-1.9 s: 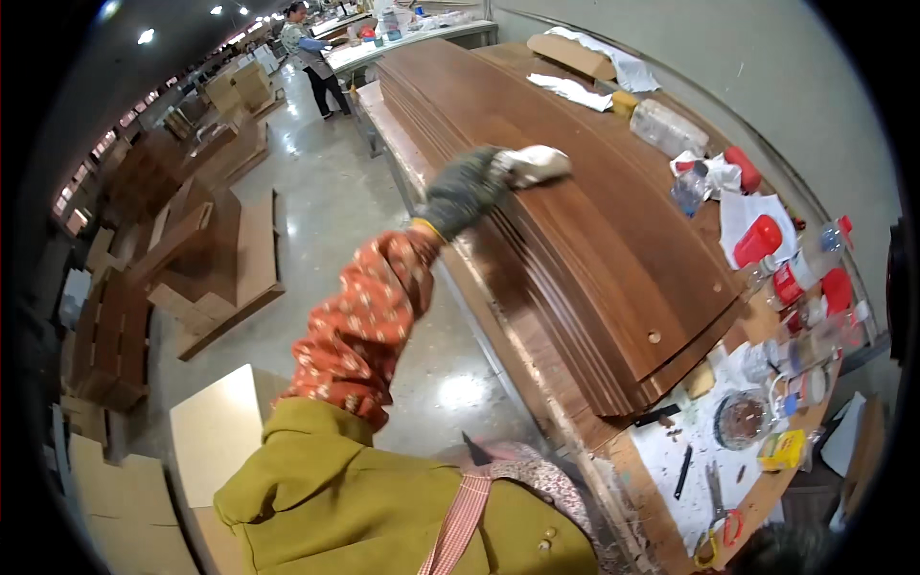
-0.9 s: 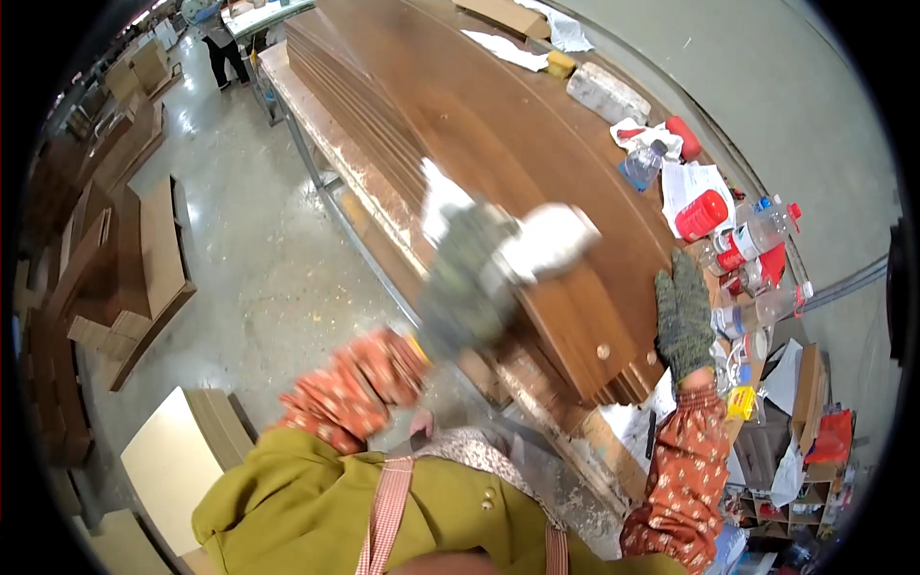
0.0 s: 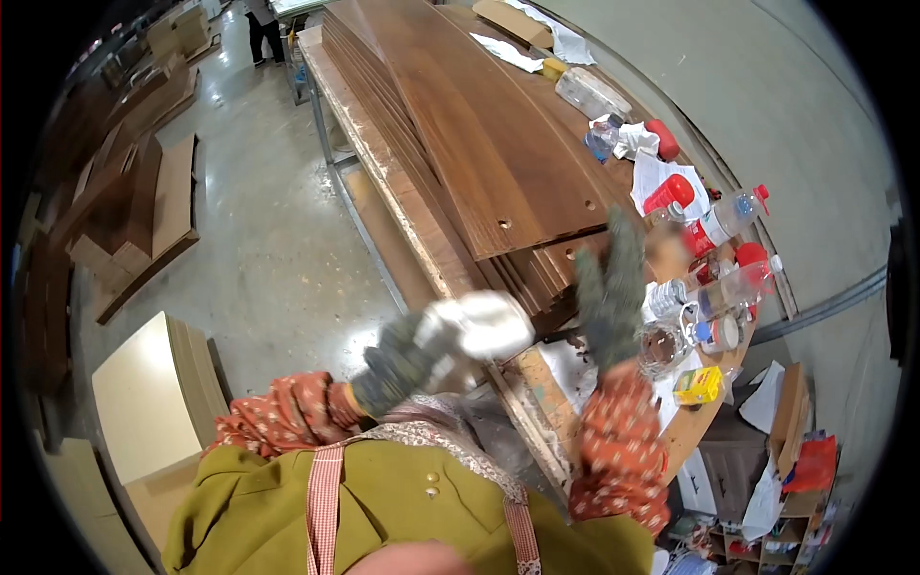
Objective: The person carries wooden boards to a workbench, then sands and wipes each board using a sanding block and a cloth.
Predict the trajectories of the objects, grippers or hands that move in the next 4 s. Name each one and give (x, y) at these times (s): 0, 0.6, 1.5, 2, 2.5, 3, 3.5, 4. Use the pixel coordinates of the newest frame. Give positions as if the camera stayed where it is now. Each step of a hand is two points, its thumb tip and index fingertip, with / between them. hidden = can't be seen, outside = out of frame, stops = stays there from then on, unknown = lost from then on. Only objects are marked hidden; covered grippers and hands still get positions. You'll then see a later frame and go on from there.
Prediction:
white wiping cloth: (482, 328) (597, 363) (360, 237) (301, 168) (317, 55) (294, 146) (279, 114) (308, 78)
long brown wooden board: (467, 122) (488, 120) (353, 139) (315, 108) (238, 83) (314, 72) (373, 76) (402, 80)
left hand: (450, 331)/(456, 316) (472, 238)/(490, 244) (252, 316)/(243, 291) (173, 267)/(180, 255) (98, 199)/(94, 171) (129, 219)/(134, 187) (149, 191)/(150, 172) (205, 104)/(217, 84)
right hand: (569, 258)/(607, 215) (598, 360)/(629, 326) (372, 254)/(363, 196) (303, 185)/(303, 138) (310, 67)/(325, 9) (299, 119)/(311, 78) (276, 120)/(288, 76) (300, 84)/(330, 61)

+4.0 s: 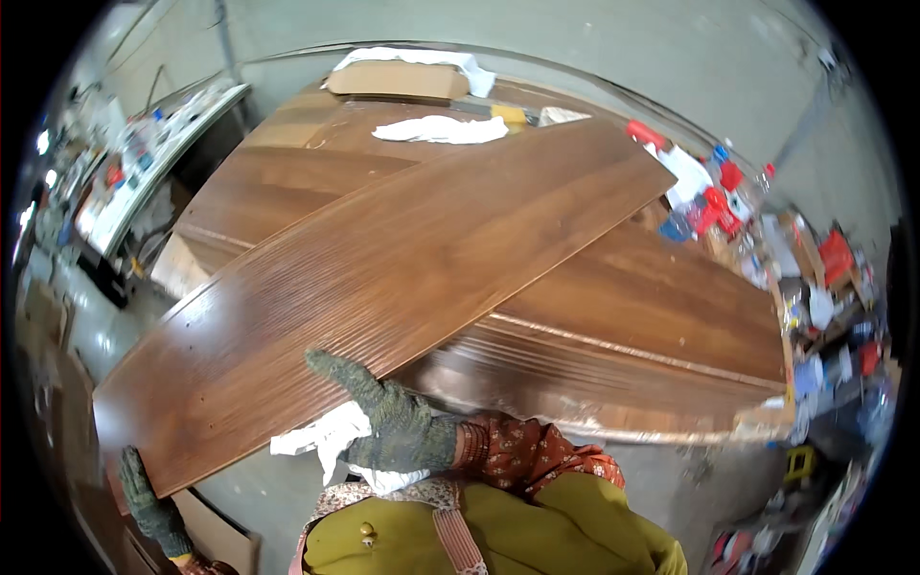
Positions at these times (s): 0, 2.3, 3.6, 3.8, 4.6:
white wiping cloth: (333, 436) (696, 296) (268, 176) (528, 209) (426, 225)
long brown wooden board: (395, 273) (535, 240) stops
left hand: (146, 488)/(130, 456) (466, 185)/(468, 162) (241, 213)/(246, 197) (242, 224)/(247, 209) (237, 212)/(245, 197)
right hand: (343, 462)/(312, 358) (703, 274)/(709, 250) (284, 188)/(290, 164) (504, 200)/(533, 196) (413, 242)/(438, 220)

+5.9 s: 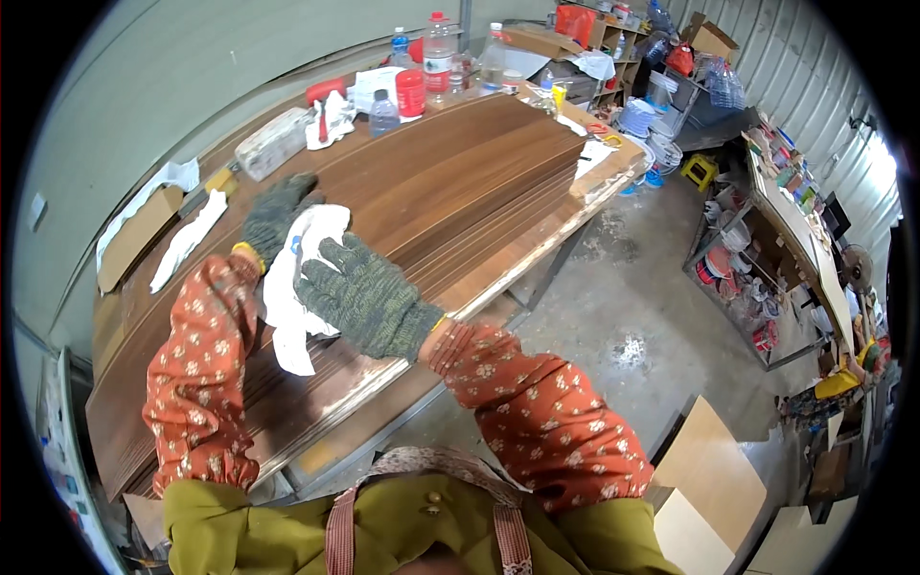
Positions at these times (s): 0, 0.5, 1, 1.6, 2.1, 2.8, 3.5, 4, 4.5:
white wiping cloth: (298, 280) (592, 142) (470, 104) (487, 144) (416, 174) (414, 179) (418, 180) (386, 226) (401, 464)
yellow sanding block: hidden hidden hidden (546, 128) (531, 106) (539, 99) (613, 154) (604, 153) (548, 185)
left hand: (317, 203)/(313, 182) (346, 178)/(337, 160) (371, 170)/(350, 149) (477, 133)/(468, 117) (434, 181)/(399, 164) (428, 180)/(401, 173) (436, 179)/(402, 169) (397, 218)/(369, 212) (411, 461)/(392, 470)
right hand: (344, 307)/(317, 277) (598, 146)/(596, 130) (482, 115)/(469, 102) (542, 115)/(523, 101) (533, 117)/(515, 105) (539, 120)/(525, 96) (611, 163)/(598, 139) (604, 173)/(602, 139) (551, 182)/(531, 180)

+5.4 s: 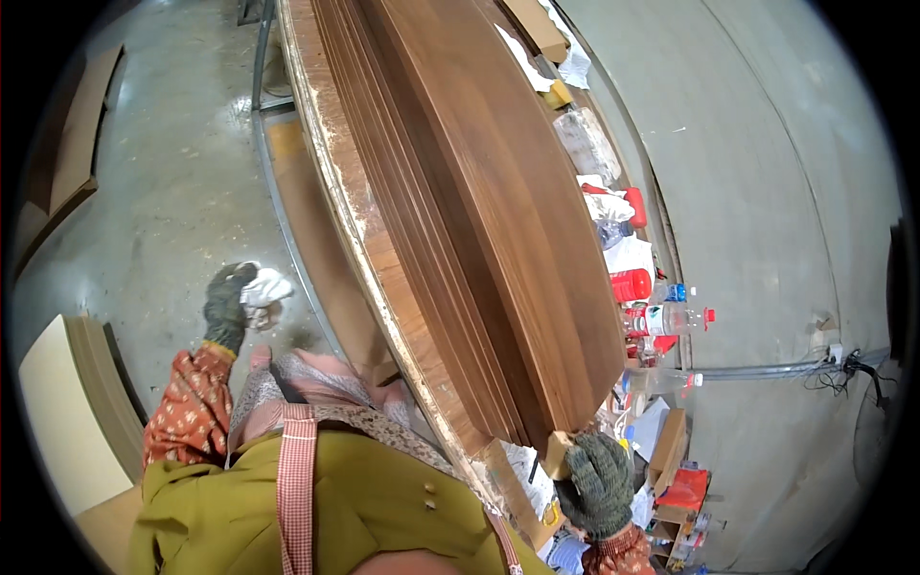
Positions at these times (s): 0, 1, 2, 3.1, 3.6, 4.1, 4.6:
white wiping cloth: (263, 292) (144, 282) (183, 37) outside outside outside outside
yellow sanding block: (559, 454) outside outside outside outside outside outside
left hand: (246, 272)/(247, 264) (125, 277)/(133, 284) (178, 28)/(180, 32) outside outside outside outside
right hand: (564, 474)/(568, 443) outside outside outside outside outside (472, 9)/(496, 11)

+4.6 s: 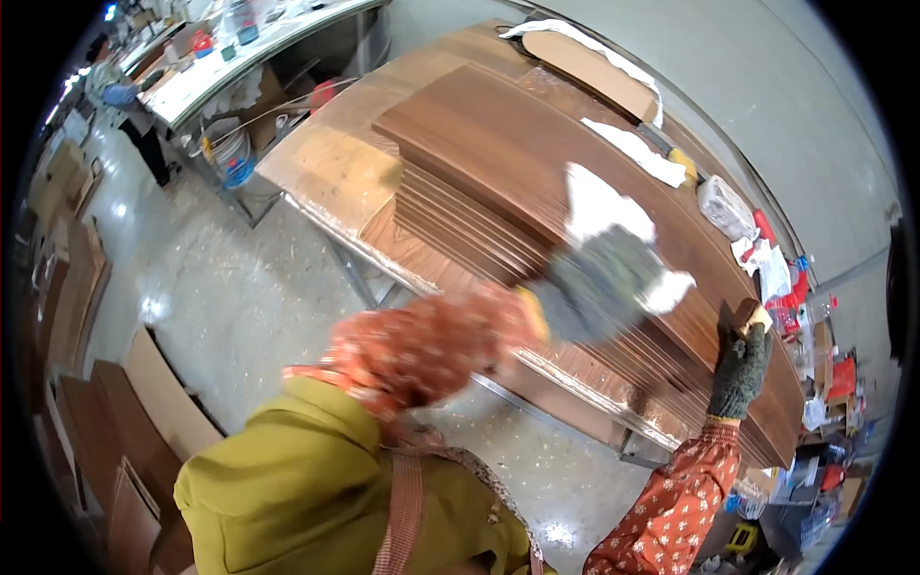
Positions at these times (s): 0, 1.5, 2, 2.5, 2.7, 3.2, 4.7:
white wiping cloth: (611, 223) (519, 204) (517, 212) (561, 221) (670, 304) (708, 337) (718, 383)
yellow sanding block: (755, 319) (684, 178) (662, 158) (786, 316) (797, 361) (805, 422) (782, 410)
left hand: (639, 278)/(638, 253) (585, 244)/(570, 211) (560, 232)/(558, 208) (586, 238)/(577, 214) (684, 341)/(682, 320) (686, 370)/(711, 361) (706, 403)/(721, 390)
right hand: (744, 334)/(755, 322) (691, 174)/(679, 169) (679, 162)/(672, 160) (789, 318)/(780, 308) (805, 365)/(796, 350) (809, 424)/(803, 409) (793, 415)/(781, 402)

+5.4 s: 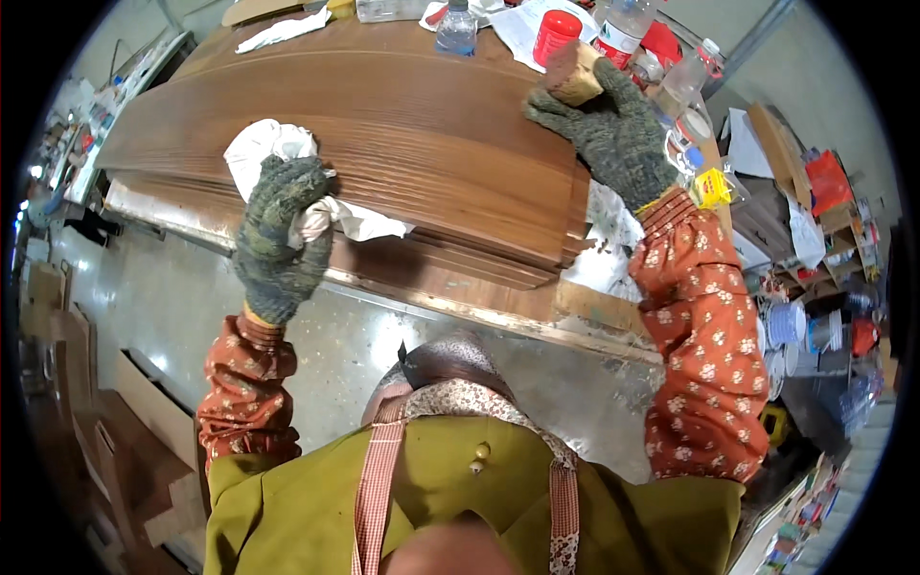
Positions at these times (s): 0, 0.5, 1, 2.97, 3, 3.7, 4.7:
white wiping cloth: (299, 180) (458, 194) (575, 309) (179, 62) (171, 60) (126, 77) (121, 71)
long brown wooden board: (374, 144) (374, 144) (374, 144) (274, 89) (269, 80) (291, 61) (234, 46)
yellow sanding block: (576, 73) (568, 75) (568, 79) (326, 40) (329, 29) outside outside
left hand: (349, 215)/(341, 182) (488, 237)/(481, 201) (544, 332)/(565, 290) (195, 43)/(200, 47) (189, 41)/(195, 41) (129, 74)/(128, 45) (121, 75)/(125, 43)
right hand: (604, 71)/(568, 72) (595, 66)/(551, 60) (597, 81)/(566, 74) (307, 39)/(350, 27) (310, 32)/(349, 21) outside outside

